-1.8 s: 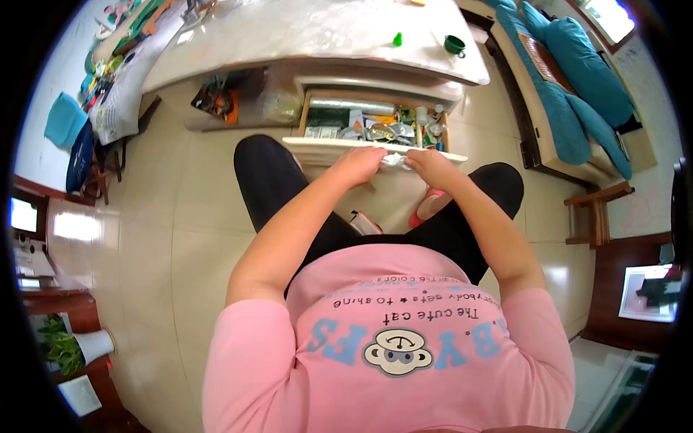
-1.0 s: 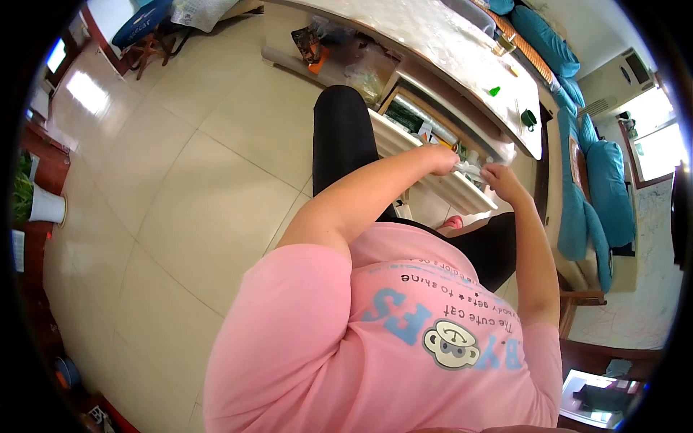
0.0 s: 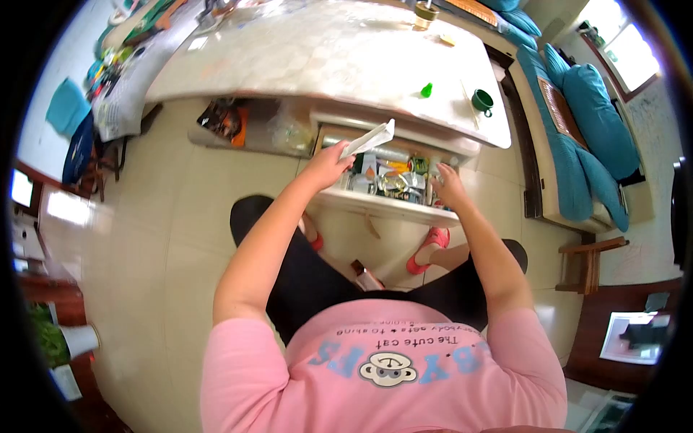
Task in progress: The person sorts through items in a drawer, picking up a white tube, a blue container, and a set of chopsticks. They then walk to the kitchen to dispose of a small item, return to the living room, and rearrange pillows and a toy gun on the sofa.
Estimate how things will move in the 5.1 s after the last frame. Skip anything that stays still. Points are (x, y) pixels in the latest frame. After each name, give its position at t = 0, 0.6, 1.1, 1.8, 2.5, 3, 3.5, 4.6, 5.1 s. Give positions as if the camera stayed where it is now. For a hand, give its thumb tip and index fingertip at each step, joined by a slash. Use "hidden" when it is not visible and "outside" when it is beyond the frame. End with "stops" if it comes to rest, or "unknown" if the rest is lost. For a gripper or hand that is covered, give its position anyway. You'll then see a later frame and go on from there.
long white wrapper: (367, 141) (376, 146) (381, 146) (379, 149) (374, 139) (373, 139) (374, 139) (372, 140) (377, 148)
left hand: (354, 160)/(352, 150) (350, 147)/(356, 142) (354, 147)/(360, 141) (352, 151)/(356, 146) (350, 146)/(351, 140) (349, 144)/(351, 141) (349, 144)/(350, 140) (348, 148)/(348, 142) (353, 153)/(353, 147)
right hand: (432, 180)/(438, 164) (394, 110)/(395, 106) (396, 114)/(396, 111) (400, 122)/(401, 120) (399, 126)/(399, 127) (395, 122)/(397, 119) (403, 124)/(402, 123) (399, 124)/(404, 120) (441, 184)/(442, 187)

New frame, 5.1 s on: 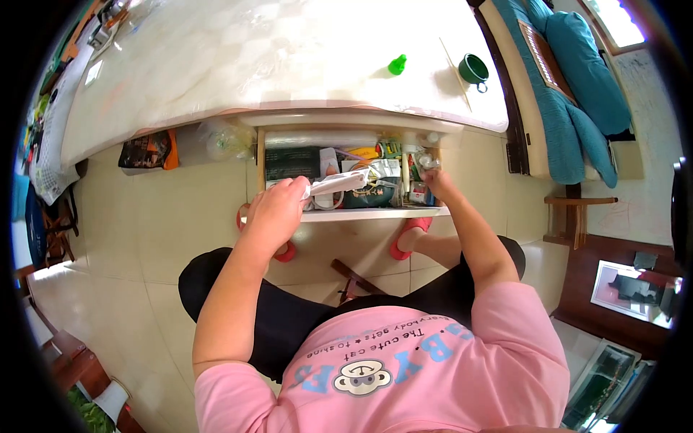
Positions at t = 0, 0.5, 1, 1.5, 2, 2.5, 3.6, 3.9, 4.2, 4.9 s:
long white wrapper: (336, 183) (383, 211) (384, 193) (341, 146) (315, 156) (284, 158) (223, 175) (183, 185) (176, 187) (301, 168)
wooden chopstick: (455, 74) (455, 74) (458, 82) (449, 70) (313, 160) (292, 171) (227, 175) (194, 183) (186, 186) (306, 167)
small bright green bottle: (397, 65) (397, 65) (397, 65) (397, 65) (397, 65) (403, 58) (248, 174) (205, 174) (203, 179) (300, 215)
white-fronted wooden drawer: (350, 182) (350, 182) (350, 182) (350, 182) (350, 182) (350, 182) (351, 179) (351, 168) stops
left hand: (303, 200)/(302, 190) (354, 214)/(360, 208) (355, 206)/(358, 195) (349, 165)/(353, 163) (325, 160)/(334, 153) (300, 153)/(313, 156) (239, 165)/(241, 144) (192, 166)/(193, 151) (190, 172)/(190, 155) (297, 205)/(306, 196)
right hand: (422, 177)/(422, 179) (401, 222)/(403, 211) (467, 126)/(476, 120) (464, 94)/(466, 103) (353, 198)/(365, 193) (392, 60)/(399, 58) (364, 220)/(364, 220) (357, 209)/(357, 206) (331, 212)/(335, 204) (335, 222)/(338, 227)

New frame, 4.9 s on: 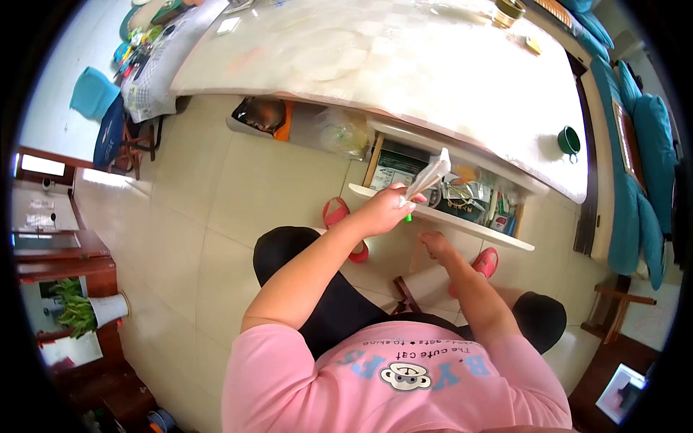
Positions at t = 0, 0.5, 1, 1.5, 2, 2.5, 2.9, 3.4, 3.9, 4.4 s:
long white wrapper: (427, 178) (435, 192) (425, 206) (428, 224) (436, 211) (455, 184) (458, 179) (470, 167) (468, 168) (451, 176)
wooden chopstick: (420, 181) (433, 200) (423, 212) (415, 230) (424, 217) hidden hidden hidden (455, 171) hidden
white-fronted wooden drawer: (446, 195) (438, 197) (440, 201) (450, 197) (458, 188) (463, 185) (466, 185) (476, 181) (479, 171) (474, 170)
left hand: (414, 206)/(422, 202) (414, 214)/(423, 210) (399, 220)/(403, 217) (399, 231)/(411, 226) (409, 218)/(424, 210) (441, 182)/(443, 173) (438, 180)/(448, 163) (447, 168)/(464, 149) (447, 168)/(464, 150) (430, 183)/(447, 162)
right hand: (421, 238)/(423, 243) (432, 234)/(432, 241) (441, 249)/(445, 255) (460, 240)/(464, 238) (466, 224)/(468, 225) (468, 222)/(471, 222) (471, 224)/(472, 222) (470, 216)/(473, 213) (503, 178)/(505, 172) (550, 206)/(545, 207)

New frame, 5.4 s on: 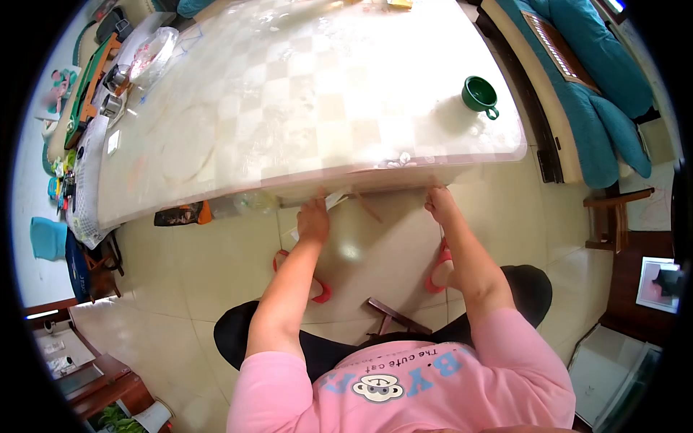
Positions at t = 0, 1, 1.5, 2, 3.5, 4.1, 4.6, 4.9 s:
long white wrapper: (332, 201) (355, 274) (324, 308) (338, 367) (350, 220) (361, 234) hidden hidden
wooden chopstick: hidden (348, 277) (317, 304) (330, 366) hidden hidden hidden hidden
small bright green bottle: hidden (353, 308) (347, 325) (361, 378) hidden hidden hidden hidden
dark green cup: (479, 94) (479, 94) (463, 142) (380, 351) (366, 239) (397, 265) hidden hidden
left hand: (320, 212)/(318, 190) (361, 304)/(367, 283) (348, 319)/(351, 300) (349, 381)/(362, 351) (356, 242)/(359, 224) (382, 273)/(379, 247) unknown
right hand: (427, 186)/(426, 183) (503, 136)/(511, 133) (477, 177)/(478, 180) (401, 378)/(409, 370) (411, 212)/(411, 219) (451, 259)/(459, 271) unknown

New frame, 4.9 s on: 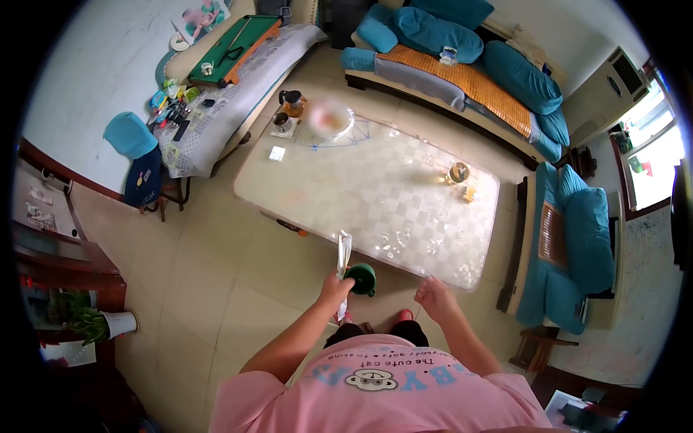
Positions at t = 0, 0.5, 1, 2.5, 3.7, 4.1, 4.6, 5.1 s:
long white wrapper: (343, 266) (298, 213) (255, 164) (271, 135) (251, 263) (282, 386) outside outside
wooden chopstick: hidden (299, 210) hidden (270, 129) (243, 269) (274, 384) outside outside
small bright green bottle: hidden hidden hidden hidden (251, 277) (273, 389) outside outside
dark green cup: (361, 279) (313, 213) (259, 164) (277, 126) (251, 338) outside outside outside
left hand: (349, 282)/(351, 273) (308, 219)/(309, 214) (255, 169)/(259, 165) (271, 135)/(275, 134) (251, 271)/(271, 279) (284, 394)/(291, 392) outside outside
right hand: (431, 278)/(428, 284) (375, 188)/(371, 193) (323, 135)/(318, 136) (302, 112)/(303, 112) (244, 340)/(236, 334) outside/(258, 425) outside outside

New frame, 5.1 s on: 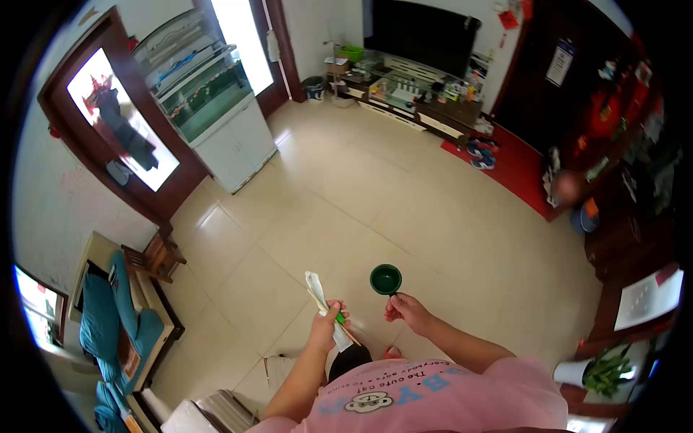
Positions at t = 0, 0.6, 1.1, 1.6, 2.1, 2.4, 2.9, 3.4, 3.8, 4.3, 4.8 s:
long white wrapper: (325, 309) (314, 175) (299, 129) (301, 89) (301, 74) (301, 70) (310, 79) (315, 83) stops
wooden chopstick: (332, 317) (317, 128) (307, 79) (302, 50) (304, 40) (301, 40) hidden hidden hidden hidden hidden
small bright green bottle: (340, 317) (322, 128) (310, 79) (304, 50) (305, 40) (304, 40) (308, 53) hidden hidden hidden hidden
dark green cup: (386, 279) (365, 123) (336, 64) (323, 43) (315, 31) (312, 29) (311, 28) (314, 31) (313, 29) (311, 22) (298, 30)
left hand: (337, 303)/(339, 303) (323, 121)/(324, 123) (309, 76)/(310, 78) (304, 47)/(305, 50) (305, 37)/(306, 40) (304, 38)/(304, 40) (309, 51)/(309, 53) (311, 57)/(308, 61) (308, 53)/(309, 56) (303, 32)/(307, 34) (296, 37)/(298, 38)
right hand: (394, 298)/(390, 311) (371, 127)/(366, 137) (341, 64)/(341, 70) (327, 43)/(326, 46) (319, 30)/(318, 33) (314, 28)/(314, 30) (312, 26)/(311, 28) (314, 30)/(313, 31) (314, 28)/(313, 29) (310, 23)/(312, 24) (300, 30)/(302, 31)

